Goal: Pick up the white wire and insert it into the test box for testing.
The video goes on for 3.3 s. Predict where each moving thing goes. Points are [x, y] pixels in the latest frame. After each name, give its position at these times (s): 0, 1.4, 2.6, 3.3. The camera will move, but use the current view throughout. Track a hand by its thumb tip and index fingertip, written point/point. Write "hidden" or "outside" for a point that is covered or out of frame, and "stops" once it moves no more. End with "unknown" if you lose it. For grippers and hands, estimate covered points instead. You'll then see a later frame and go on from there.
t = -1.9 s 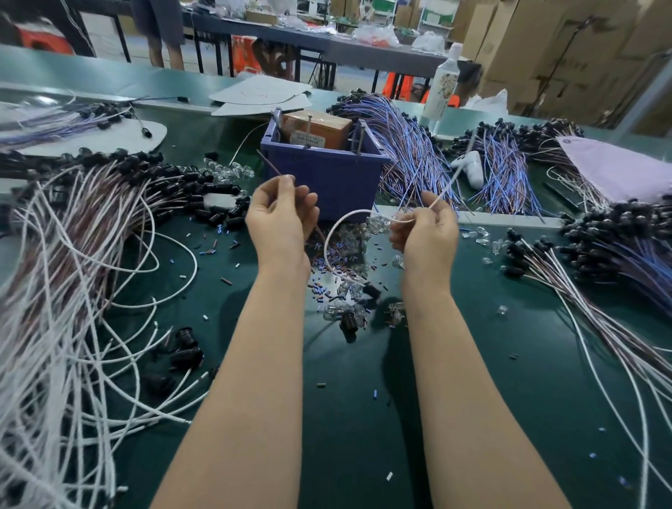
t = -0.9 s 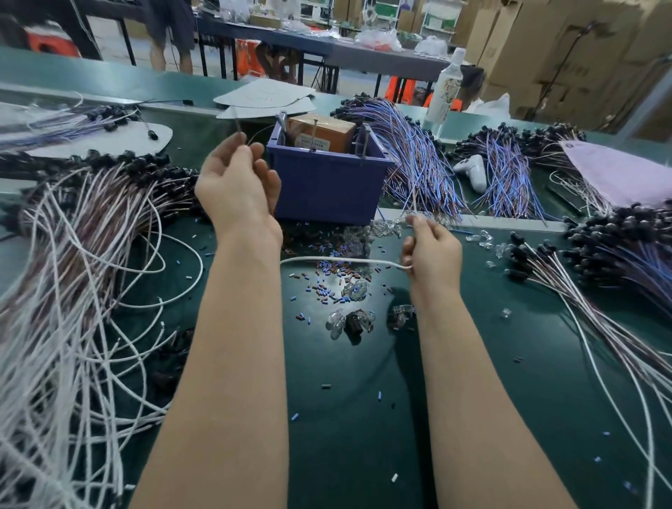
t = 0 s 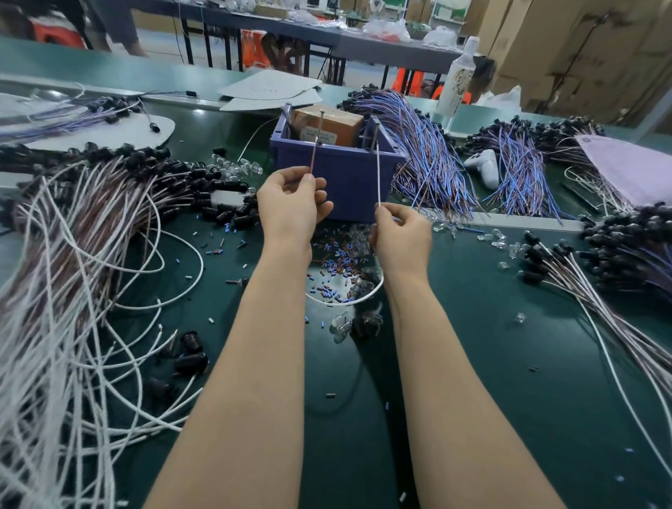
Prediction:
white and brown wire with black bulb socket: [338, 304] [346, 318] [347, 320] [403, 298]
left hand: [305, 178]/[311, 171] [313, 176]/[317, 168] [319, 179]/[323, 172] [274, 169]/[284, 168]
right hand: [380, 209]/[372, 207] [395, 203]/[388, 192] [398, 202]/[394, 193] [283, 284]/[293, 272]

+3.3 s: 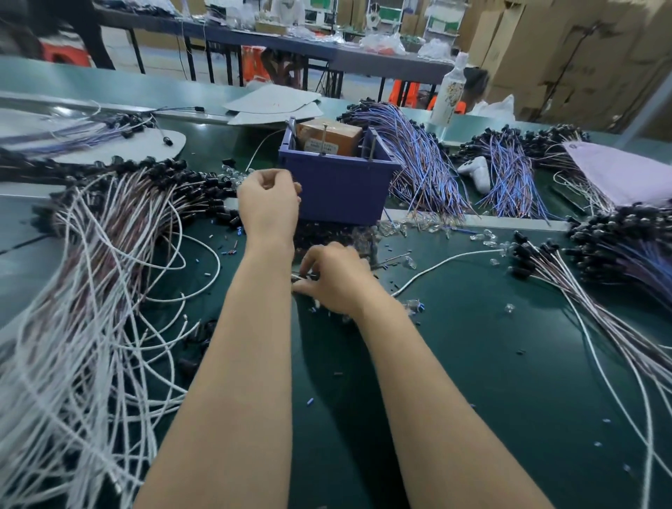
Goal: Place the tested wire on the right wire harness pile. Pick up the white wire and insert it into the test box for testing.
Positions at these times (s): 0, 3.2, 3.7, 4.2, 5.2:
white and brown wire with black bulb socket: hidden hidden hidden [241, 180] [426, 227]
right hand: [292, 280]/[300, 270] [242, 242]/[243, 251] unknown

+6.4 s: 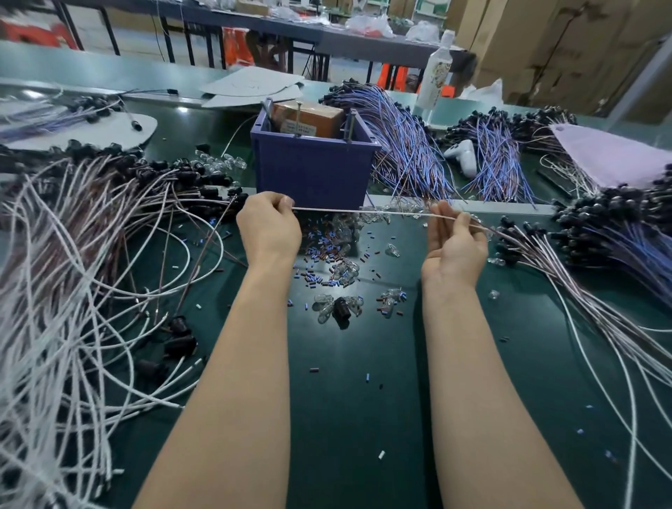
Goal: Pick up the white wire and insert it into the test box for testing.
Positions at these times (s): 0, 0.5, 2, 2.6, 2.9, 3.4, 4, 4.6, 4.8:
white and brown wire with black bulb socket: [397, 213] [397, 204] [375, 245] [380, 237] [355, 247] [345, 291] [349, 296] [349, 295] [357, 285]
left hand: [277, 193]/[285, 197] [286, 208]/[285, 196] [366, 210]/[372, 211] [328, 187]/[335, 190] [306, 177]/[311, 188] [297, 185]/[317, 198] [317, 189]/[330, 211] [316, 188]/[332, 207] [287, 181]/[282, 176]
right hand: [459, 214]/[454, 214] [464, 216]/[464, 218] [365, 214]/[368, 214] [416, 185]/[421, 221] [374, 209]/[367, 213] [384, 186]/[384, 166] [363, 188]/[356, 167] [362, 188]/[356, 174] [357, 201]/[338, 198]

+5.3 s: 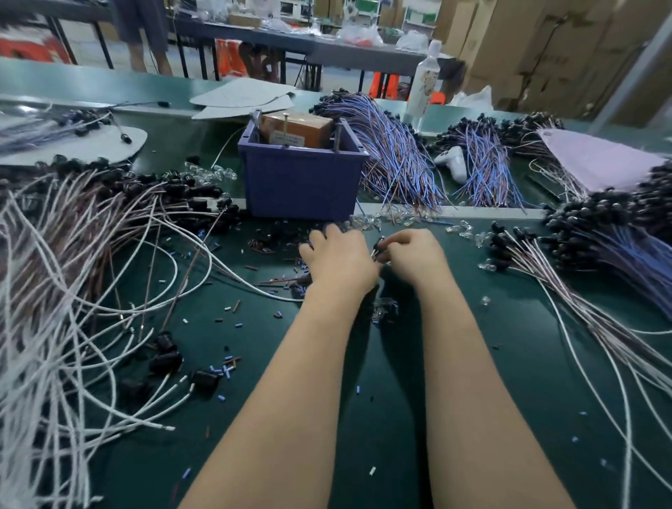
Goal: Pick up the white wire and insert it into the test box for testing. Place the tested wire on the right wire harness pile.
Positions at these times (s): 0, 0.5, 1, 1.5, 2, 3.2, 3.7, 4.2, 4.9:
white and brown wire with black bulb socket: [294, 300] [302, 236] [621, 236] [570, 279] hidden hidden hidden hidden hidden
white and brown wire with black bulb socket: hidden hidden hidden hidden hidden hidden [250, 201] [441, 198] [440, 205]
left hand: [373, 258]/[353, 245] [416, 64]/[423, 66] [593, 224]/[587, 229] [555, 254]/[557, 263] [211, 157]/[206, 141] [70, 199]/[54, 176] [198, 169]/[211, 177] [381, 207]/[382, 220] [355, 221]/[357, 227]
right hand: [393, 253]/[372, 248] [385, 165]/[346, 181] [663, 239]/[649, 248] [577, 283]/[574, 273] [252, 228]/[248, 222] [182, 181]/[182, 186] [261, 124]/[241, 130] [423, 188]/[410, 189] [376, 215]/[371, 219]

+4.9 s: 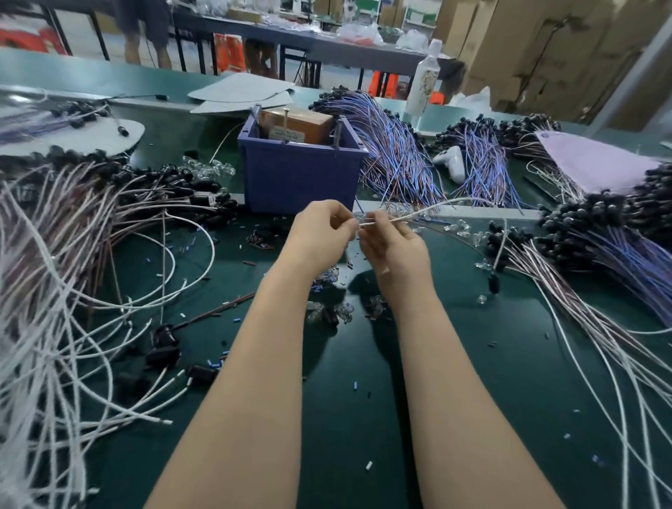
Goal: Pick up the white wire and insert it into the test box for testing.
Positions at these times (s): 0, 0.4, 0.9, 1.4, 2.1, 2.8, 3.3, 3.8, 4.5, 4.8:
white and brown wire with black bulb socket: [439, 204] [437, 192] [433, 210] [420, 220] [436, 218] [464, 203] [461, 206] [457, 201] [437, 234] [422, 240]
left hand: [354, 218]/[356, 224] [359, 214]/[362, 222] [361, 220]/[363, 228] [345, 226]/[351, 231] [350, 218]/[353, 225] [344, 225]/[349, 231] [349, 224]/[359, 226] [350, 230]/[354, 234] [346, 198]/[358, 194] [311, 193]/[322, 200]
right hand: [375, 213]/[370, 216] [364, 215]/[359, 206] [381, 206]/[372, 213] [426, 208]/[411, 212] [404, 206]/[399, 205] [390, 213]/[385, 217] [387, 214]/[387, 221] [380, 218]/[373, 228] [348, 191]/[339, 197] [326, 194]/[308, 210]

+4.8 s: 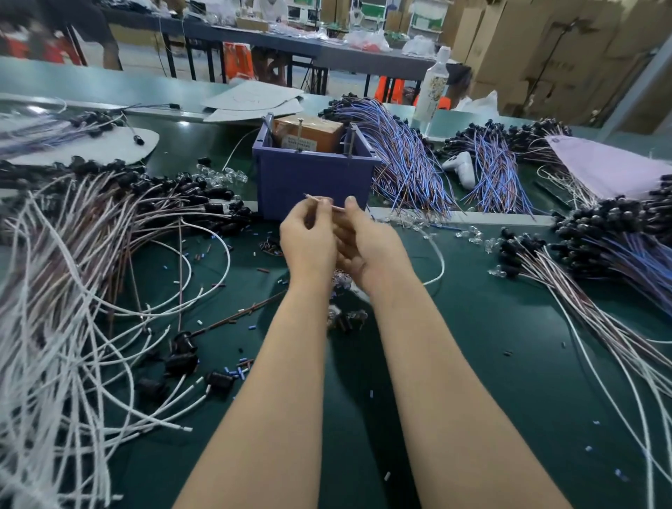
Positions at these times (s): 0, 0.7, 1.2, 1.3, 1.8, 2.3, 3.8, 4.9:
white and brown wire with black bulb socket: [436, 248] [411, 282] [341, 321] stops
left hand: [324, 201]/[335, 207] [332, 203]/[341, 208] [304, 187]/[318, 193] [304, 185]/[317, 192] [303, 183]/[317, 188] [305, 184]/[320, 189] [311, 182]/[324, 186] [308, 177]/[322, 181]
right hand: [339, 202]/[321, 218] [335, 214]/[322, 223] [368, 208]/[362, 200] [368, 207]/[363, 194] [358, 207]/[351, 187] stops

